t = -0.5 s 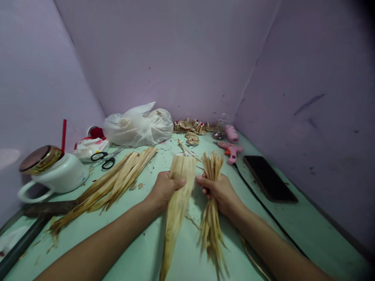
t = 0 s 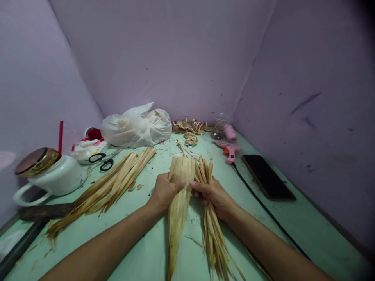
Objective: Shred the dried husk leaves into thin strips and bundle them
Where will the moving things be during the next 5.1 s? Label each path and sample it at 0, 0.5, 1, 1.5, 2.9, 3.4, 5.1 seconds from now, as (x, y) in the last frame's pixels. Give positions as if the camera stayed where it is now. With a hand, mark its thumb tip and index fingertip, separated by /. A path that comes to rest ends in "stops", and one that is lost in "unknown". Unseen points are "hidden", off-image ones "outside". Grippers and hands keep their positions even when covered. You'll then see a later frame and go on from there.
bundle of thin husk strips: (210, 215) (211, 217) (210, 218) (210, 219) (262, 195) (206, 215) hidden
long wide dried husk leaf: (179, 208) (181, 210) (180, 212) (183, 214) (174, 204) (183, 211) (177, 203)
left hand: (190, 183)/(186, 180) (193, 186)/(190, 185) (191, 188)/(190, 189) (187, 191)/(188, 195) (184, 179)/(179, 180) (194, 188)/(192, 182) (185, 180)/(179, 182)
right hand: (188, 183)/(193, 185) (189, 188)/(194, 191) (189, 189)/(194, 193) (194, 192)/(195, 196) (240, 158)/(244, 165) (191, 188)/(187, 180) unknown

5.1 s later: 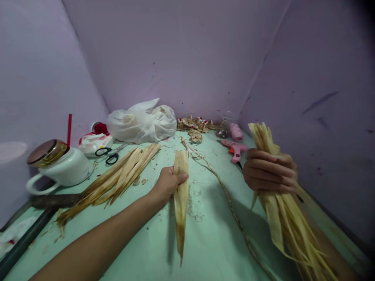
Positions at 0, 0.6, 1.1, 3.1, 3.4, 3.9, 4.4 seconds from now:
bundle of thin husk strips: hidden (217, 213) (215, 213) (269, 196) (220, 214) (220, 214) (217, 215)
long wide dried husk leaf: (181, 199) (188, 205) (190, 208) (183, 194) (187, 206) (189, 209) (193, 211)
left hand: (190, 176)/(184, 178) (200, 184)/(199, 180) (198, 188)/(197, 185) (189, 172)/(182, 178) (201, 183)/(197, 183) (197, 185)/(197, 188) (197, 188)/(194, 191)

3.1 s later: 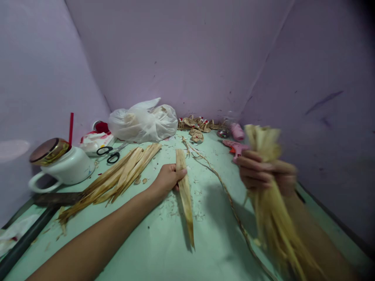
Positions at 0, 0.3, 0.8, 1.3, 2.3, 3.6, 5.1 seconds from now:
bundle of thin husk strips: (271, 197) (221, 213) (221, 214) (218, 215) (216, 216) (287, 197) (217, 218)
long wide dried husk leaf: (185, 194) (188, 205) (190, 209) (194, 211) (195, 210) (191, 201) (193, 213)
left hand: (191, 171)/(183, 178) (202, 183)/(198, 183) (199, 185)/(198, 187) (198, 188)/(196, 190) (195, 190)/(196, 194) (196, 180)/(192, 184) (195, 187)/(191, 190)
right hand: (239, 167)/(237, 165) (198, 182)/(201, 183) (197, 185)/(201, 182) (197, 189)/(196, 185) (202, 187)/(202, 185) (261, 147)/(240, 152) (196, 185)/(199, 190)

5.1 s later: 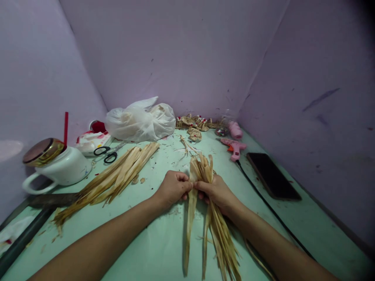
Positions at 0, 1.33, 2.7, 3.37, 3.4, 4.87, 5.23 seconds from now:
bundle of thin husk strips: (214, 216) hidden (214, 201) (212, 203) (211, 203) (216, 206) (216, 208)
long wide dried husk leaf: (191, 212) (188, 196) hidden hidden hidden hidden hidden
pale dried husk leaf with curled tail: hidden hidden (123, 170) (161, 177) (169, 182) (183, 193) (185, 195)
left hand: (193, 185)/(189, 189) (190, 178)/(187, 182) (127, 160)/(124, 160) (168, 152)/(164, 158) (174, 156)/(170, 161) (195, 179)/(193, 174) (197, 178)/(194, 175)

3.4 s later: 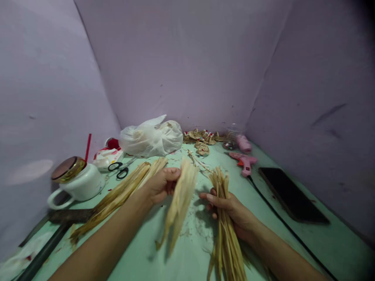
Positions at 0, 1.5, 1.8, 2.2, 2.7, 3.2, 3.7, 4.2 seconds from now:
bundle of thin husk strips: (224, 225) (230, 228) (230, 231) (229, 231) (228, 232) (226, 233) (230, 231) (276, 217)
pale dried husk leaf with curled tail: (180, 200) (195, 212) (196, 214) (199, 217) (197, 218) (197, 220) (199, 214) (193, 202)
left hand: (185, 173)/(181, 179) (207, 197)/(204, 192) (208, 197)/(205, 193) (212, 202)/(208, 198) (212, 205)/(209, 200) (208, 206)/(208, 205) (210, 199)/(206, 196) (204, 193)/(194, 196)
right hand: (205, 197)/(212, 195) (209, 196)/(213, 191) (208, 198)/(211, 195) (206, 202)/(209, 197) (204, 203)/(208, 198) (205, 205)/(209, 199) (211, 199)/(214, 194) (259, 179)/(253, 170)

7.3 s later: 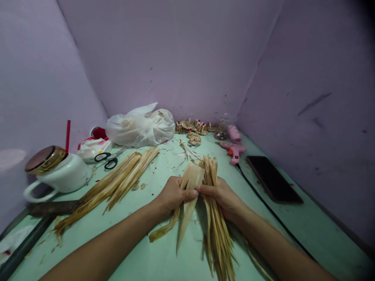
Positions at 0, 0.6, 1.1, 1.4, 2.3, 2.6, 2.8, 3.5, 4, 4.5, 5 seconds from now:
bundle of thin husk strips: (216, 215) (215, 216) (219, 214) (248, 203) (219, 215) (219, 216) (218, 216) (216, 218) (228, 207) (265, 202) (216, 213)
pale dried husk leaf with curled tail: (186, 202) (190, 203) (184, 197) (181, 193) (178, 201) stops
left hand: (201, 193)/(195, 193) (199, 191)/(191, 193) (199, 188)/(191, 190) (197, 184)/(189, 187) (198, 189)/(193, 192) (198, 193)/(189, 192) (198, 192)/(188, 191) (199, 194)/(189, 195) (197, 188)/(189, 188) (197, 189)/(189, 189) (196, 178)/(195, 187)
right hand: (197, 188)/(195, 178) (197, 193)/(191, 180) (205, 187)/(201, 181) (233, 173)/(228, 164) (199, 187)/(205, 186) (197, 189)/(200, 185) (197, 189)/(200, 185) (197, 193)/(197, 187) (214, 177)/(216, 173) (245, 161)/(236, 160) (204, 175)/(205, 181)

